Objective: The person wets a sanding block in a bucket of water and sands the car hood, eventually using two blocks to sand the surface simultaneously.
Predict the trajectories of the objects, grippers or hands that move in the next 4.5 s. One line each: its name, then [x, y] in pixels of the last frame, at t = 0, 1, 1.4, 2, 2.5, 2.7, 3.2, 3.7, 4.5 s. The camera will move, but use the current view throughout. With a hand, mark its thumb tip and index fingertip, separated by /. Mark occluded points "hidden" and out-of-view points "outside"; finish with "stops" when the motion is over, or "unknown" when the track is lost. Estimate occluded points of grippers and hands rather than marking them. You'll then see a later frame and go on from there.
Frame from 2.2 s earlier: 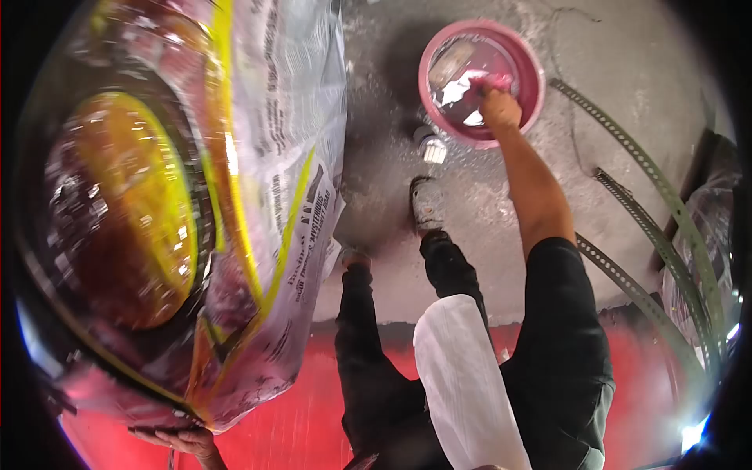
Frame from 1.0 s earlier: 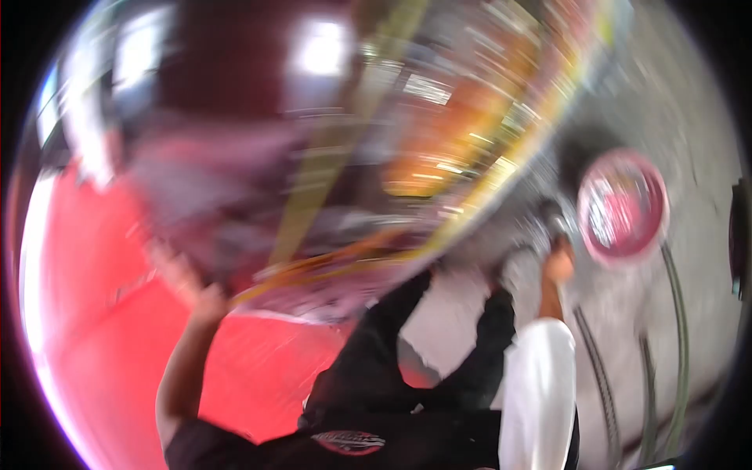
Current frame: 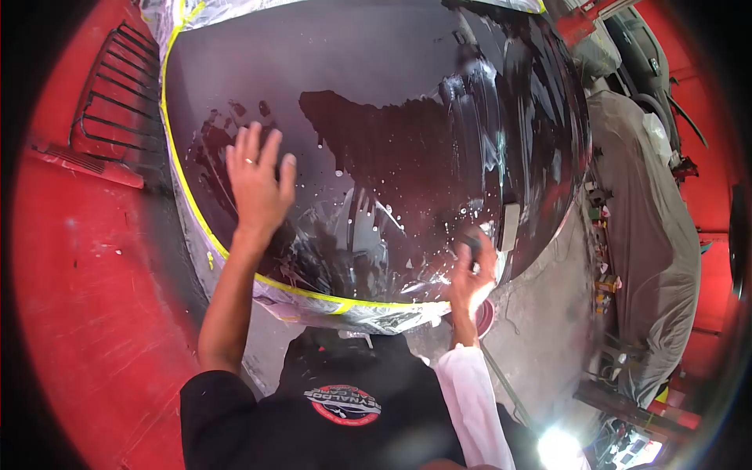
sanding block wrapped in gray sandpaper: [470, 243] [472, 176] [346, 130] [343, 129] [362, 153] [306, 99] [346, 152] [316, 88] [353, 73]
left hand: [287, 155]/[276, 129] [416, 242]/[420, 216] [256, 59]/[233, 46] [261, 59]/[246, 42] [259, 55]/[246, 39] [260, 57]/[249, 41] [254, 57]/[245, 42] [272, 65]/[247, 44] [287, 78]/[256, 39]
right hand: [468, 243]/[479, 228] [462, 178]/[479, 164] [346, 144]/[348, 123] [353, 139]/[336, 124] [368, 160]/[353, 144] [319, 111]/[302, 95] [350, 152]/[336, 136] [326, 98]/[314, 81] [367, 86]/[352, 68]

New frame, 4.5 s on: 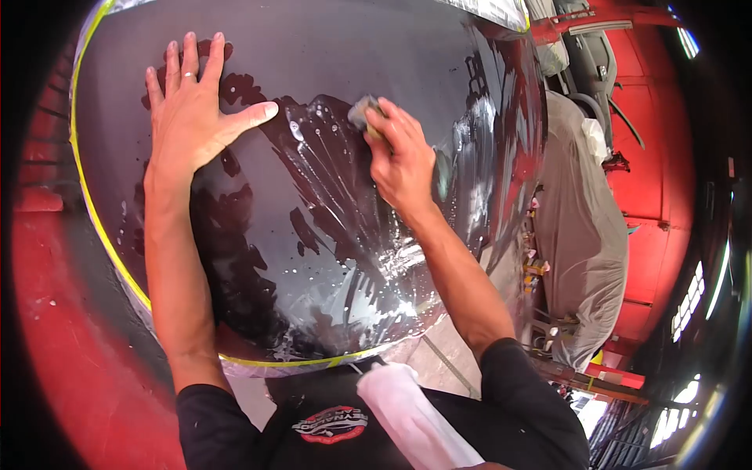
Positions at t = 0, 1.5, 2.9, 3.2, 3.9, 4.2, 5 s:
sanding block wrapped in gray sandpaper: [365, 115] [409, 154] [398, 103] [398, 107] [408, 132] [407, 141] [398, 95]
right hand: [380, 136]/[369, 111] [406, 165]/[410, 147] [405, 125]/[405, 106] [411, 124]/[405, 103] [412, 144]/[407, 126] [412, 154]/[408, 135] [399, 114]/[399, 96]

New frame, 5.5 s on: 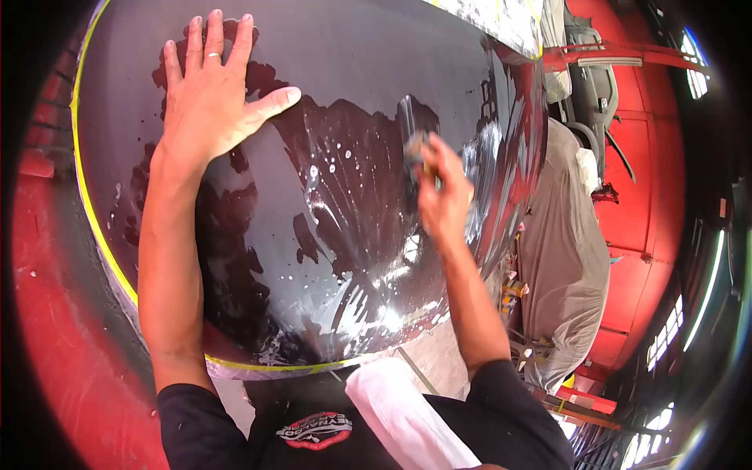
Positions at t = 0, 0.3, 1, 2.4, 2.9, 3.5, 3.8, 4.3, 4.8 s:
sanding block wrapped in gray sandpaper: [418, 152] [422, 136] [415, 109] [388, 133] [370, 227] [316, 158] [308, 138] [403, 266] [445, 261]
right hand: [421, 160]/[421, 140] [425, 154]/[425, 135] [418, 124]/[420, 105] [402, 153]/[394, 128] [374, 220]/[365, 205] [334, 179]/[320, 158] [331, 169]/[314, 137] [407, 281]/[412, 266] [441, 269]/[454, 256]

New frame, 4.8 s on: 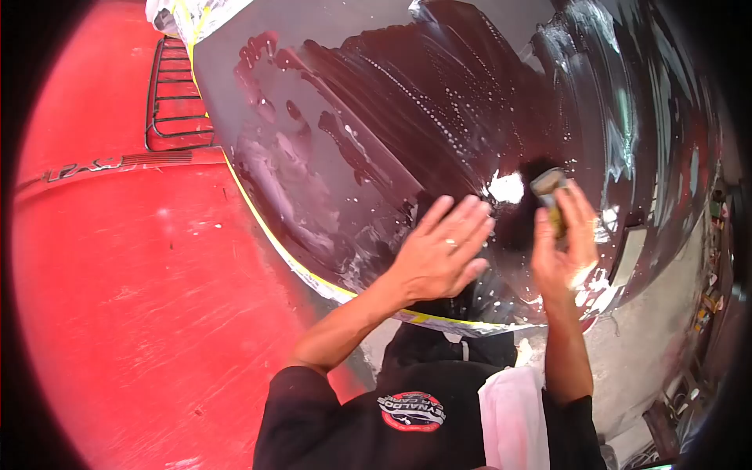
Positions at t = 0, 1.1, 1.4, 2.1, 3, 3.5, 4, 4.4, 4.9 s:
sanding block wrapped in gray sandpaper: [549, 192] [360, 103] [339, 80] [392, 144] [334, 79] [363, 125] [339, 108] [496, 241] [620, 258]
left hand: [477, 259]/[485, 219] [259, 97]/[233, 85] unknown
right hand: [548, 207]/[560, 183] [392, 127]/[360, 111] [363, 93]/[336, 80] [408, 156]/[386, 141] [352, 92]/[332, 77] [389, 141]/[357, 126] [367, 116]/[331, 104] [507, 262]/[497, 242] [608, 269]/[626, 256]

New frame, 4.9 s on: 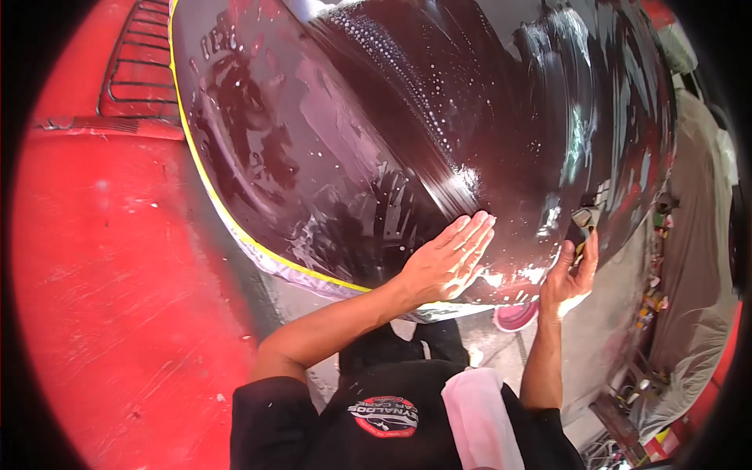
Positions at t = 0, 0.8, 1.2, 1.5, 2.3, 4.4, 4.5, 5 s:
sanding block wrapped in gray sandpaper: [582, 228] [575, 258] [604, 286] [608, 320] [609, 296] hidden hidden hidden
flat beige block: [599, 202] [599, 202] [599, 202] [589, 212] outside hidden hidden hidden
left hand: [477, 267]/[489, 230] [421, 72]/[410, 25] [562, 260]/[582, 243] [574, 256]/[580, 248] [335, 14]/outside unknown
right hand: [570, 238]/[587, 227] [568, 269]/[581, 259] [594, 293]/[610, 289] [600, 323]/[612, 322] [600, 299]/[614, 299] unknown

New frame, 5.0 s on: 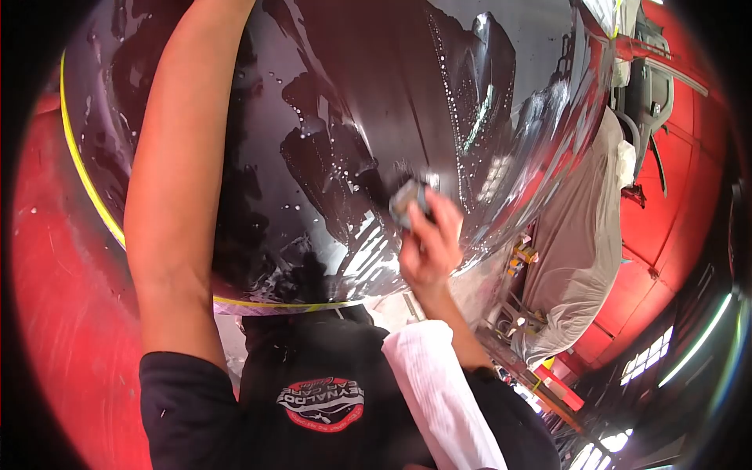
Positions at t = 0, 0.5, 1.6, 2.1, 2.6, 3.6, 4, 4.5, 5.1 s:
sanding block wrapped in gray sandpaper: hidden [402, 212] hidden hidden hidden [398, 183] [412, 210] [406, 155] [396, 170]

